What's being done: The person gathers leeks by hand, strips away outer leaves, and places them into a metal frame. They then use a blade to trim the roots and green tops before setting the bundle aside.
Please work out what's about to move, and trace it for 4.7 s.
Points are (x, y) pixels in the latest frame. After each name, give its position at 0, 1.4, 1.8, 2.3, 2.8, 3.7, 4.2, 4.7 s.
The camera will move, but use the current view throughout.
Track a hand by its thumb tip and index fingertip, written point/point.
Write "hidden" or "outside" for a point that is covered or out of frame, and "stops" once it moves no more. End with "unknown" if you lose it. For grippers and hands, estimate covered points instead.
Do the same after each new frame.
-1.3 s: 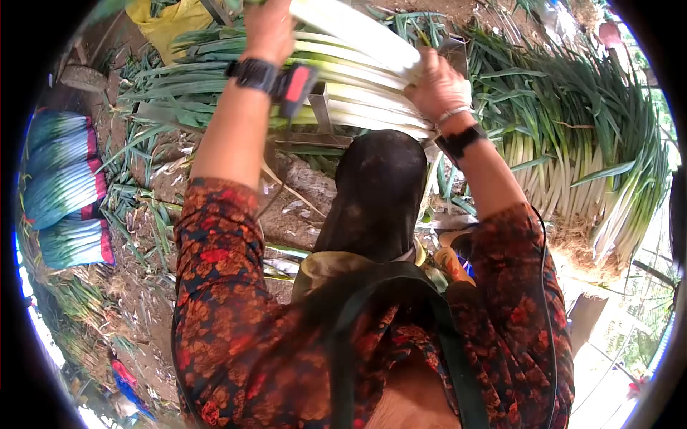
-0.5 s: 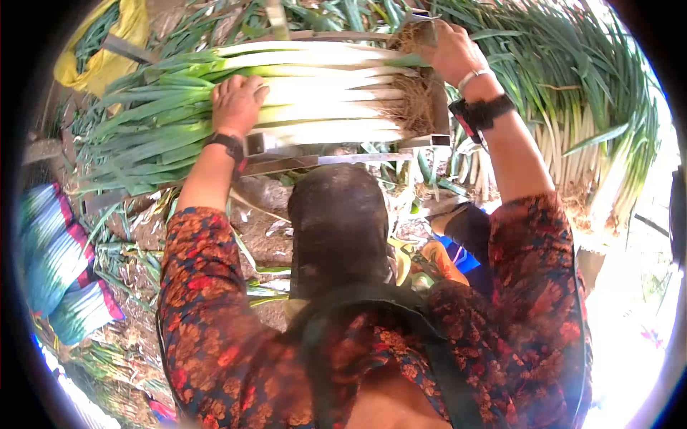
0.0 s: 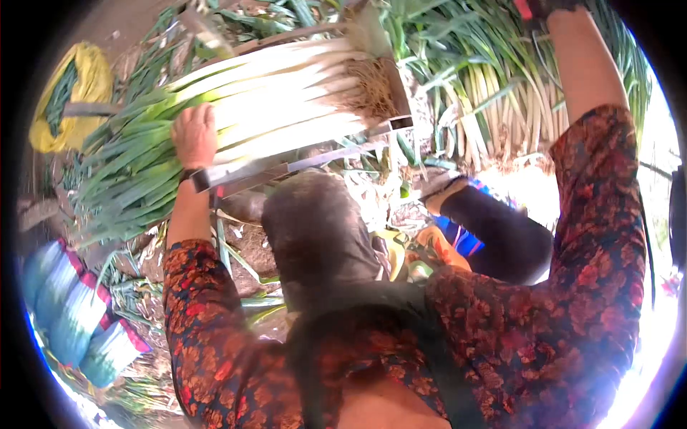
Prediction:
bunch of leeks: hidden (401, 59) (438, 53) (389, 82) (452, 56) (586, 133) hidden hidden
left hand: (212, 111)/(207, 107) (211, 108)/(204, 107) (212, 112)/(204, 109) (212, 109)/(205, 106) (189, 73)/(187, 68) (602, 175)/(591, 138) unknown
right hand: outside (391, 99)/(401, 93) (442, 94)/(448, 92) (390, 137)/(397, 134) (459, 113)/(448, 112) (546, 289)/(532, 256) (515, 253)/(512, 245) (525, 279)/(657, 243)

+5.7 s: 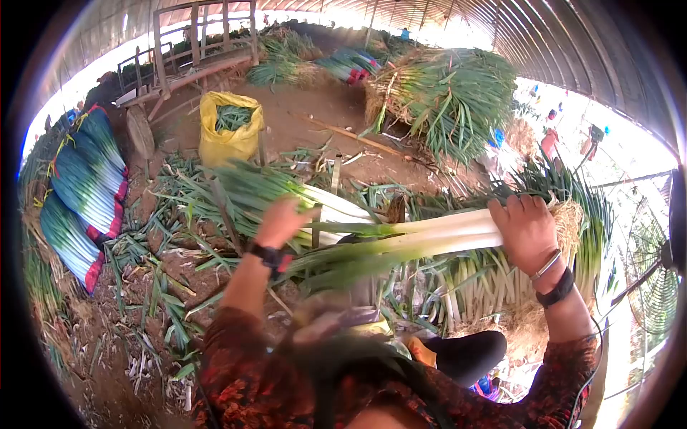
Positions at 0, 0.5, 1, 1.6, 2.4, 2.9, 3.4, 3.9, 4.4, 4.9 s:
bunch of leeks: (403, 241) (408, 254) (324, 218) (311, 195) (329, 215) hidden hidden hidden hidden hidden
pair of leeks: hidden hidden hidden hidden hidden hidden hidden (466, 242) (442, 220) (368, 168)
left hand: (320, 213)/(301, 211) (384, 284)/(401, 228) (286, 224)/(295, 198) (303, 194)/(312, 177) (312, 217)/(320, 199) (305, 216)/(316, 198) (299, 215)/(313, 197) (316, 205)/(318, 197) (450, 234)/(463, 231) (366, 168)/(366, 163)
right hand: (507, 220)/(500, 205) (527, 237)/(509, 214) (400, 232)/(394, 203) (370, 218)/(369, 208) (378, 203)/(377, 204) (460, 246)/(463, 249) (499, 285)/(508, 286) (458, 258)/(458, 261) (453, 275)/(452, 274) (407, 223)/(414, 205)

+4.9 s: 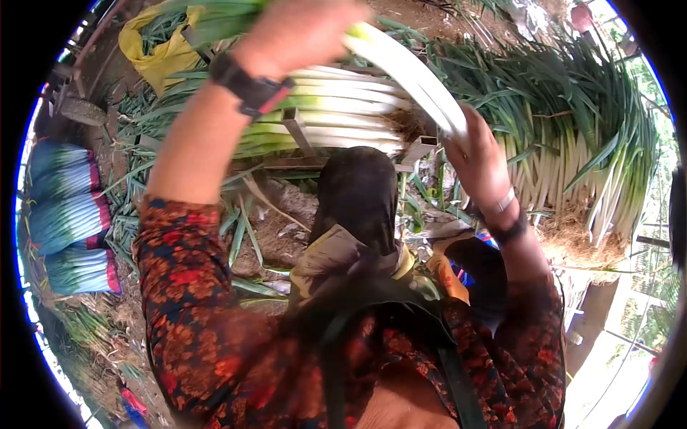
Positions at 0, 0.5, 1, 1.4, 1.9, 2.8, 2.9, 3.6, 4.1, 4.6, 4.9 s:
pair of leeks: (360, 38) (298, 100) (293, 98) hidden hidden hidden hidden hidden hidden hidden hidden
left hand: (356, 41)/(354, 31) (301, 110)/(301, 84) (307, 109)/(305, 87) (259, 128)/(249, 117) (189, 123)/(190, 120) (197, 127)/(191, 137) (195, 113)/(184, 128) (267, 92)/(267, 72) (431, 73)/(440, 57) (495, 181)/(497, 167) (494, 180)/(495, 168)
right hand: (449, 136)/(462, 106) (386, 117)/(389, 93) (358, 93)/(375, 74) (359, 92)/(375, 76) (359, 92)/(374, 77) (361, 94)/(374, 78) (360, 94)/(374, 77) (360, 92)/(379, 77) (391, 188)/(388, 174) (537, 193)/(544, 199) (456, 181)/(458, 186)

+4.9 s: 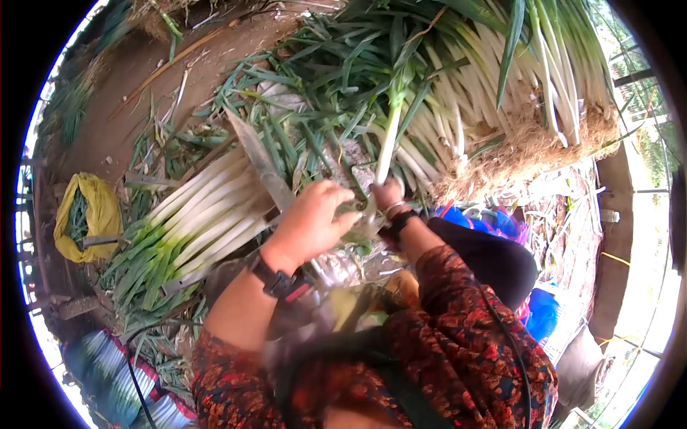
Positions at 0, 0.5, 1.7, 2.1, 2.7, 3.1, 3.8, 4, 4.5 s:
single leek: (393, 120) (329, 150) (295, 182) (305, 204) (286, 205) (256, 193) (147, 259) (158, 262) hidden
left hand: (353, 214)/(349, 194) (320, 177)/(311, 171) (309, 166)/(278, 132) (318, 187)/(301, 145) (291, 186)/(305, 174) (267, 170)/(266, 167) (139, 271)/(150, 268) (160, 272)/(154, 272) (176, 257)/(166, 253)
right hand: (369, 183)/(376, 183) (329, 227)/(334, 223) (339, 96)/(330, 119) (283, 136)/(305, 118) (305, 124)/(301, 129) (384, 165)/(394, 145) (211, 225)/(200, 214) (236, 210)/(226, 198) (243, 216)/(243, 208)

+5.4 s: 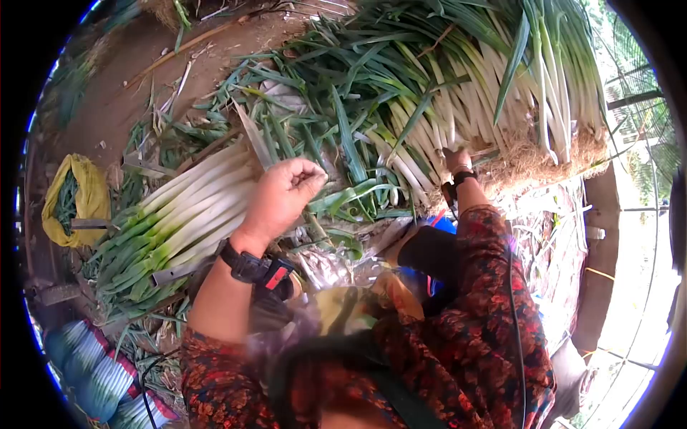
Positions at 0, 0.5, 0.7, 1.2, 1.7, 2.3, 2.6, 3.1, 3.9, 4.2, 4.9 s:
single leek: hidden (354, 141) (346, 144) (253, 178) (261, 201) (120, 229) (120, 237) hidden hidden hidden hidden
left hand: (324, 180)/(323, 178) (326, 173)/(323, 170) (313, 169)/(311, 169) (240, 145)/(251, 143) (253, 177)/(267, 170) (99, 225)/(104, 217) (110, 247)/(117, 254) (157, 228)/(151, 222) (330, 200)/(332, 192) (341, 181)/(342, 178) (305, 144)/(306, 152)
right hand: (439, 153)/(448, 145) (339, 206)/(340, 212) (348, 182)/(349, 187) (304, 252)/(303, 259) (291, 80)/(281, 87) (233, 255)/(227, 237) (187, 195)/(179, 181) (203, 210)/(209, 176) (431, 139)/(441, 136) (438, 146)/(450, 137) (315, 249)/(321, 237)

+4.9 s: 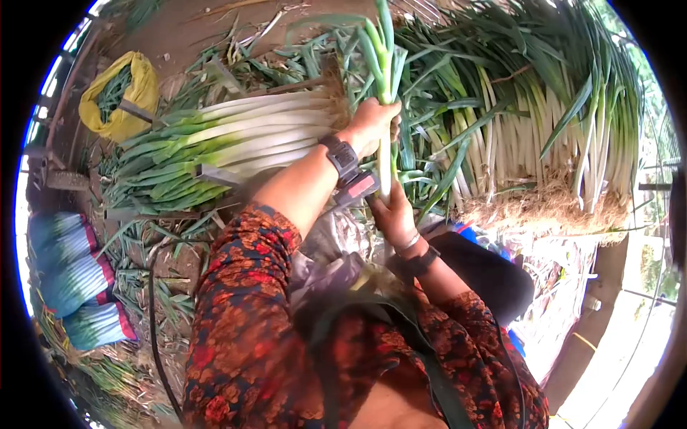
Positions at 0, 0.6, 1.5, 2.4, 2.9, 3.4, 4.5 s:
single leek: (384, 123) (304, 101) (228, 175) (217, 177) (217, 177) (217, 177) hidden
thin leek: (394, 166) (379, 206) (379, 206) (379, 206) (379, 206) hidden (389, 166)
left hand: (401, 104)/(399, 111) (297, 64)/(299, 69) (222, 170)/(230, 176) (154, 190)/(157, 203) (146, 180)/(144, 183) (172, 188)/(172, 182) (358, 102)/(355, 104)
right hand: (369, 198)/(377, 190) (413, 187)/(405, 167) (317, 150)/(323, 149) (314, 154)/(320, 151) (313, 152)/(319, 147) (312, 163)/(316, 165) (383, 213)/(387, 217)

